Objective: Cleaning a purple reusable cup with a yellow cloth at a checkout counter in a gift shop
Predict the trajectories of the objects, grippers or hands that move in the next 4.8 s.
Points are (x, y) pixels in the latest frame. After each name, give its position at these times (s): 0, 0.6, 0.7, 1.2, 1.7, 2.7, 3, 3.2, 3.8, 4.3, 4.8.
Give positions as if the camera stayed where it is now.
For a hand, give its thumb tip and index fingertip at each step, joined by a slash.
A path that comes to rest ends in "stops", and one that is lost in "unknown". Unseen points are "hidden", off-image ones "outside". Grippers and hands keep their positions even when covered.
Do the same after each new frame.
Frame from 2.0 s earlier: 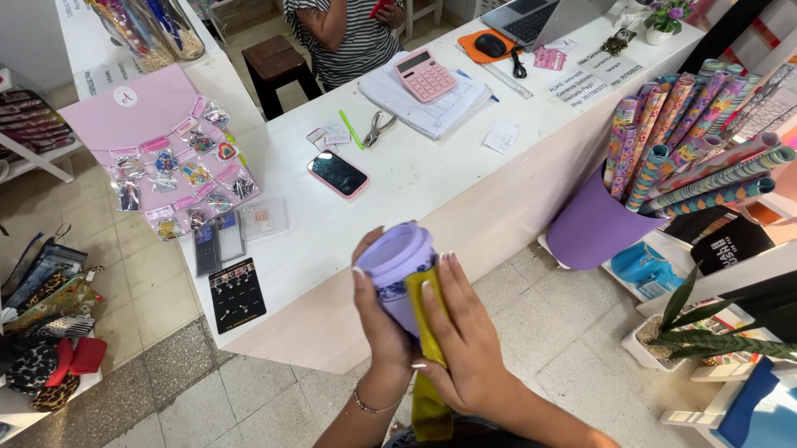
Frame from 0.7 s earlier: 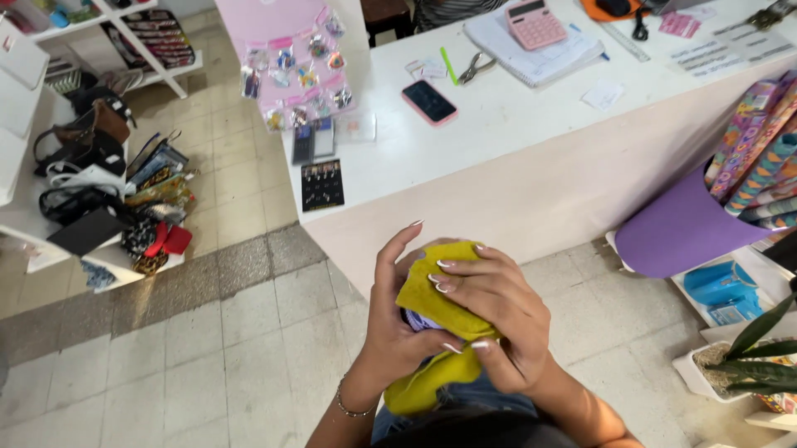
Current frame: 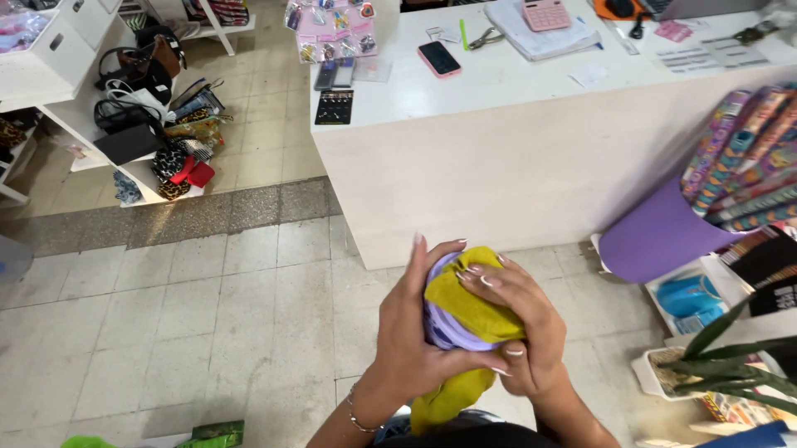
purple reusable cup with lid: (456, 311) outside outside outside hidden hidden hidden hidden hidden hidden hidden
yellow cloth: (473, 314) outside outside outside hidden hidden hidden hidden hidden hidden hidden
left hand: (502, 370)/(419, 236) outside/(485, 443) outside outside unknown
right hand: (517, 351)/(492, 291) outside outside outside unknown

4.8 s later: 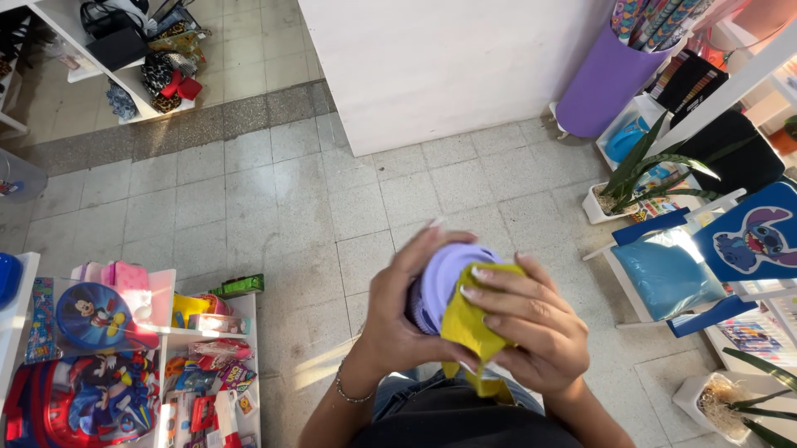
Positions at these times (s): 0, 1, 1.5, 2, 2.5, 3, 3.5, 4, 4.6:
purple reusable cup with lid: (448, 289) (481, 275) (466, 294) (474, 274) (484, 277) (491, 309) (524, 304) (540, 317) (570, 321)
yellow cloth: (476, 321) (501, 321) (503, 336) (493, 313) (513, 306) (521, 347) (543, 355) (560, 348) (584, 358)
left hand: (475, 368)/(435, 224) (505, 337)/(489, 246) (469, 357)/(458, 247) (490, 351)/(444, 220) (500, 360)/(450, 206) (460, 357)/(475, 184) (523, 399)/(535, 244) (522, 365)/(581, 278) (560, 372)/(598, 277)
right hand: (487, 361)/(488, 324) (501, 316)/(520, 306) (512, 332)/(515, 326) (503, 308)/(512, 308) (499, 324)/(530, 306) (520, 361)/(541, 342) (542, 353)/(552, 347) (547, 385)/(573, 349) (551, 399)/(603, 354)

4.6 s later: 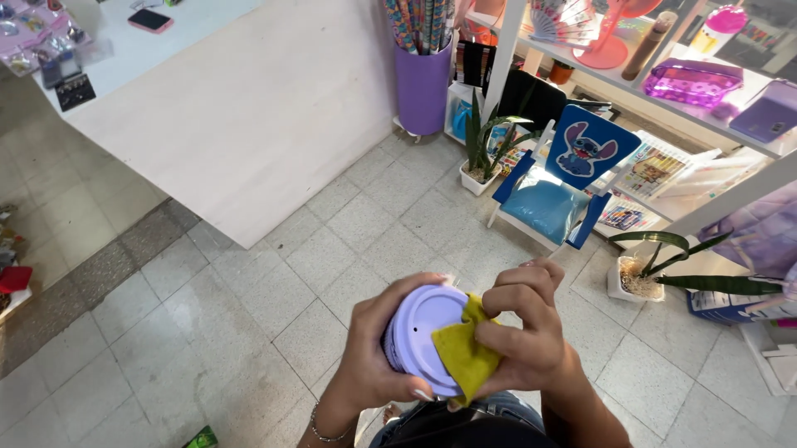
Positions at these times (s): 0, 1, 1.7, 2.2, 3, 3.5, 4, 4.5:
purple reusable cup with lid: (427, 336) (419, 301) (426, 323) (422, 315) (382, 279) (381, 276) (401, 267) (465, 299)
yellow cloth: (466, 351) (466, 305) (463, 341) (445, 344) (420, 334) (402, 335) (424, 329) (466, 379)
left hand: (427, 395)/(439, 279) (451, 367)/(411, 251) (460, 394)/(416, 275) (437, 395)/(413, 266) (324, 296)/(372, 239) (316, 279)/(371, 234) (380, 288)/(366, 223) (456, 324)/(472, 227)
right hand: (458, 406)/(479, 337) (471, 340)/(459, 331) (469, 378)/(476, 356) (464, 378)/(454, 348) (424, 349)/(426, 285) (412, 356)/(417, 311) (417, 317)/(451, 259) (466, 381)/(468, 331)

